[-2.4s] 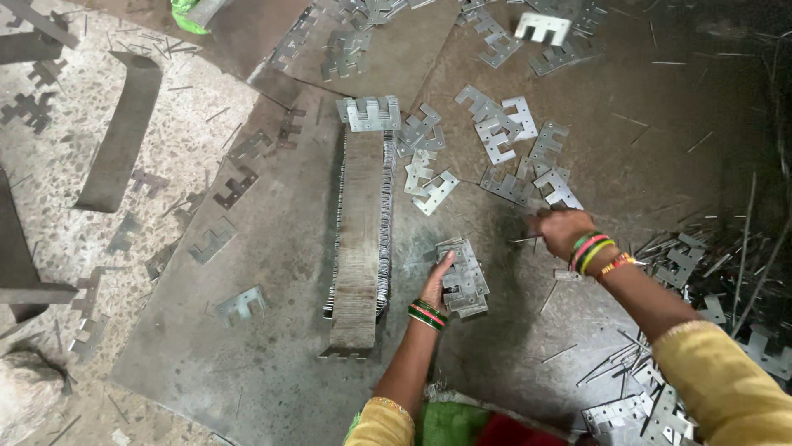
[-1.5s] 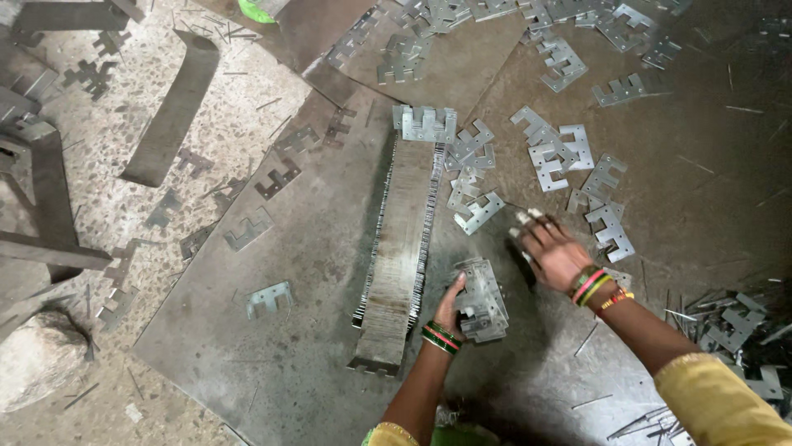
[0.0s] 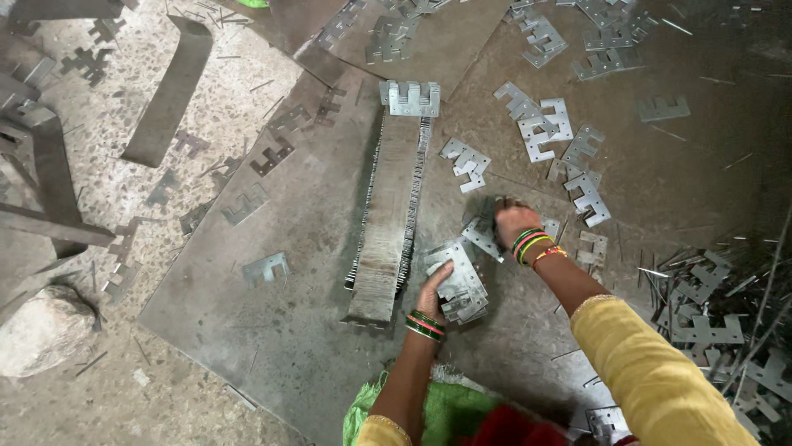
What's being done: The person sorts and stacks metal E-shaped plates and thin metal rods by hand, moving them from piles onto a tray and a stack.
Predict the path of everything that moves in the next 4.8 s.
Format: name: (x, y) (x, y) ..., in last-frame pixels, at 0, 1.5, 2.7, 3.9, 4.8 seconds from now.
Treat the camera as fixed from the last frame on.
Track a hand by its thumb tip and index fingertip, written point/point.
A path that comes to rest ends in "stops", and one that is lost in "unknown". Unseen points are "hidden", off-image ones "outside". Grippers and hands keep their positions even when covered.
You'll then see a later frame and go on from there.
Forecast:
stack of E-shaped plates: (458, 282) (458, 283) (444, 284) (442, 272) (421, 224)
E-shaped metal plate: (484, 237) (520, 260) hidden hidden hidden
E-shaped metal plate: (469, 167) (469, 167) (469, 167) (450, 187) hidden
left hand: (446, 264)/(457, 259) (444, 266)/(455, 261) (426, 266)/(443, 261) (422, 254)/(438, 249) (413, 244)/(417, 231)
right hand: (504, 220)/(504, 209) (528, 255)/(539, 238) (494, 247)/(503, 232) (464, 200)/(473, 194) (421, 253)/(427, 193)

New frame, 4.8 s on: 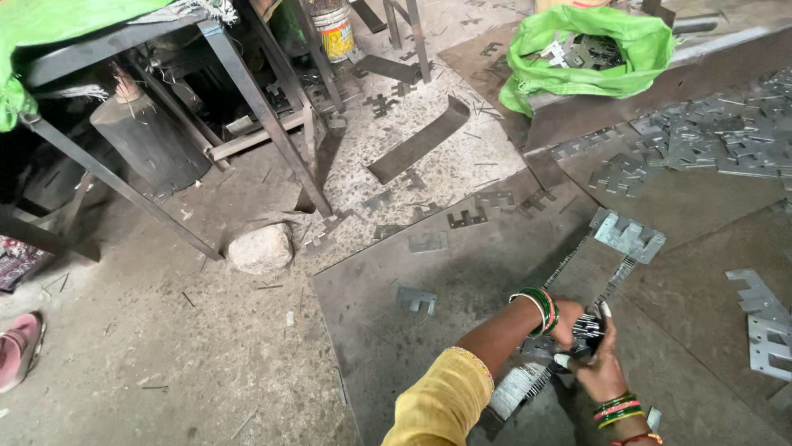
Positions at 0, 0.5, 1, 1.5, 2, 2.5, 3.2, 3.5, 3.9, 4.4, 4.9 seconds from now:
stack of E-shaped plates: (582, 332) (569, 337) (552, 327) (545, 330) (547, 331) (544, 328) (549, 320) (546, 324) (552, 314) (558, 316) (559, 317)
left hand: (562, 345)/(572, 337) (555, 356)/(556, 322) (560, 328)/(555, 308) (523, 331)/(525, 313) (531, 317)/(532, 307) (532, 304)/(534, 299) (510, 261)/(535, 263) (512, 260)/(538, 265) (509, 253)/(537, 261) (527, 263)/(540, 264) (536, 315)/(527, 301)
right hand: (568, 357)/(608, 307) (560, 354)/(601, 306) (553, 348)/(587, 306) (551, 350)/(576, 308) (553, 353)/(573, 306) (547, 347)/(600, 303) (544, 355)/(606, 317) (541, 349)/(606, 313) (542, 337)/(586, 316) stops

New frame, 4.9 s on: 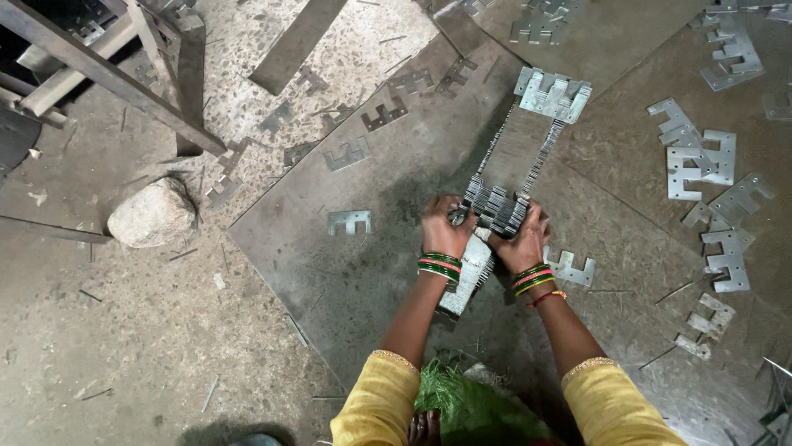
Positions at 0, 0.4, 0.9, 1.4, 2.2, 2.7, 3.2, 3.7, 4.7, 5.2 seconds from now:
stack of E-shaped plates: (496, 206) (497, 204) (502, 215) (493, 198) (493, 207) (500, 209) (489, 181) (524, 95) (540, 92) (540, 92)
E-shaped metal plate: hidden hidden (489, 198) (486, 231) (464, 254) (464, 254) (464, 254) (464, 254) (500, 271) hidden
left hand: (472, 212)/(460, 201) (474, 216)/(456, 191) (460, 191)/(460, 184) (451, 222)/(452, 210) (459, 162)/(457, 161) (476, 183)/(480, 183) (462, 345)/(432, 323) (448, 321)/(443, 307) (448, 347)/(449, 320) (436, 341)/(438, 323)
right hand: (487, 232)/(524, 198) (489, 235)/(523, 199) (485, 233)/(523, 201) (488, 232)/(521, 202) (489, 236)/(518, 202) (481, 234)/(540, 186) (496, 208)/(507, 159) (519, 121)/(547, 54) (517, 281)/(520, 272) (583, 203)/(576, 169)

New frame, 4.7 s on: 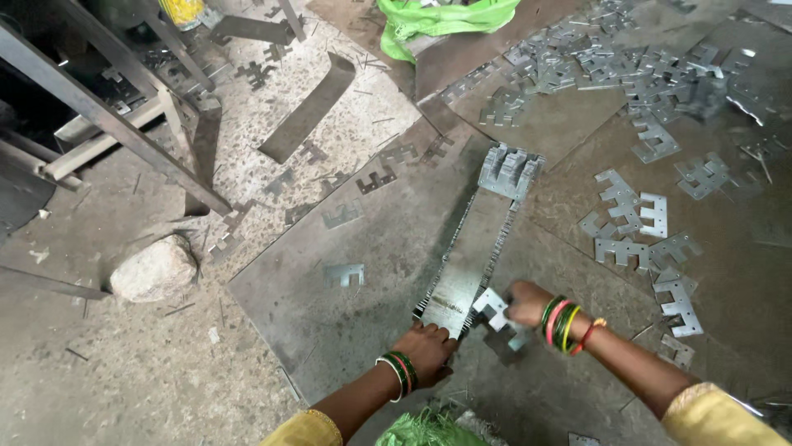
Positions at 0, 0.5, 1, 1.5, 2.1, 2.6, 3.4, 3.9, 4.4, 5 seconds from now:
narrow broken metal plate: hidden hidden outside outside outside outside (651, 404) (676, 410) (666, 398) (665, 412)
left hand: (448, 375)/(448, 349) (437, 369)/(438, 353) (434, 351)/(439, 328) outside outside outside (654, 415)/(647, 411) (671, 418)/(666, 412) (657, 407)/(649, 401) (655, 420)/(648, 411)
right hand: (507, 313)/(509, 306) (556, 236)/(548, 211) outside outside outside outside outside outside outside outside

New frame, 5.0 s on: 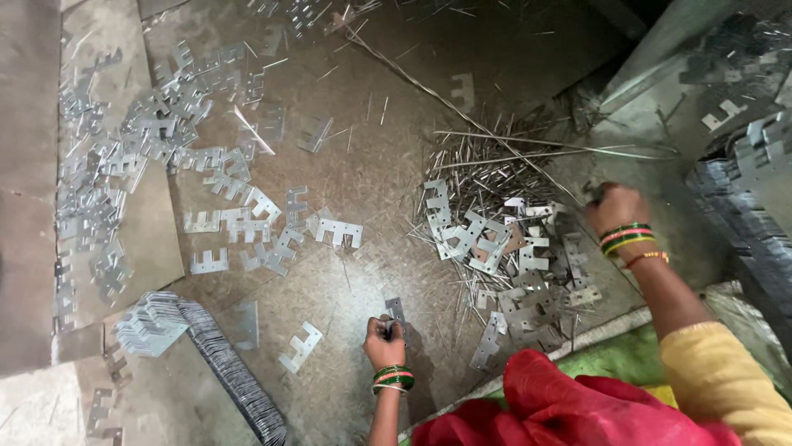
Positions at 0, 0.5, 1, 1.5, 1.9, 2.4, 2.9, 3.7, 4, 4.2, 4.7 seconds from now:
long twisted wire with loop: (483, 130) (479, 123) (513, 191) stops
narrow broken metal plate: (394, 312) (396, 315) (393, 314) (397, 318) (407, 329) (372, 316) (369, 323) stops
left hand: (396, 323)/(388, 326) (397, 323)/(388, 329) (395, 322)/(385, 327) (399, 324)/(388, 329) (402, 337)/(390, 338) (376, 317)/(350, 312) (461, 281)/(443, 280) (460, 297)/(437, 283) (434, 291)/(403, 262) (421, 288)/(387, 264) (513, 273)/(503, 264)
right hand: (595, 204)/(599, 199) (557, 198)/(560, 193) (535, 197)/(531, 187) (520, 218)/(507, 208) (427, 219)/(413, 215) (497, 222)/(482, 215) (600, 273)/(595, 256) (578, 270)/(571, 252) (650, 255)/(660, 248) (675, 234)/(676, 233) (669, 231)/(667, 218)

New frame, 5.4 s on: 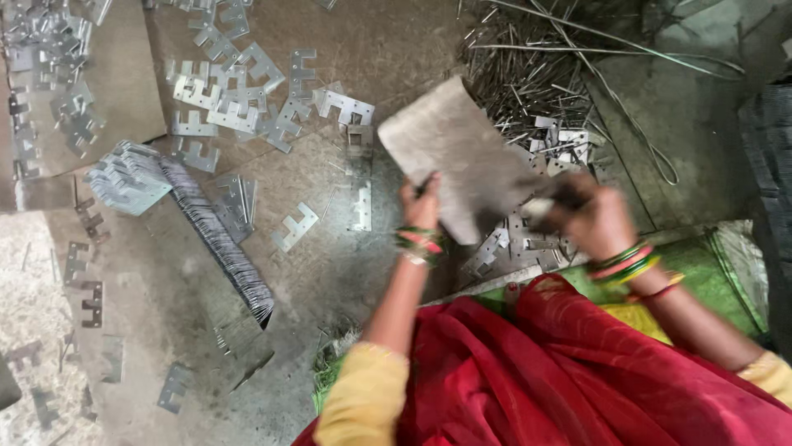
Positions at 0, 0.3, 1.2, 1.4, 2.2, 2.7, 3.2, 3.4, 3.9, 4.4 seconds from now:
flat rectangular metal sheet: (455, 159) (352, 226) (432, 220) (373, 210) (439, 206) (440, 206) (435, 199) (434, 192) (425, 178) (413, 165)
bunch of scrap plates and rods: (544, 180) (544, 180) (509, 176) (509, 182) (472, 172) (440, 171) (426, 179) (426, 175) (423, 170) (396, 163)
left hand: (434, 172)/(417, 170) (328, 227)/(321, 219) (416, 228)/(394, 214) (359, 222)/(338, 202) (416, 211)/(408, 209) (406, 208)/(414, 204) (381, 209)/(392, 207) (378, 207)/(389, 208) (354, 203)/(369, 203) (337, 218)/(358, 210)
right hand: (551, 214)/(551, 198) (648, 190)/(658, 171) (568, 201)/(571, 188) (616, 189)/(616, 179) (510, 189)/(513, 176) (464, 214)/(467, 196) (444, 217)/(443, 193) (443, 212)/(445, 190) (528, 182)/(532, 146) (457, 238)/(450, 223)

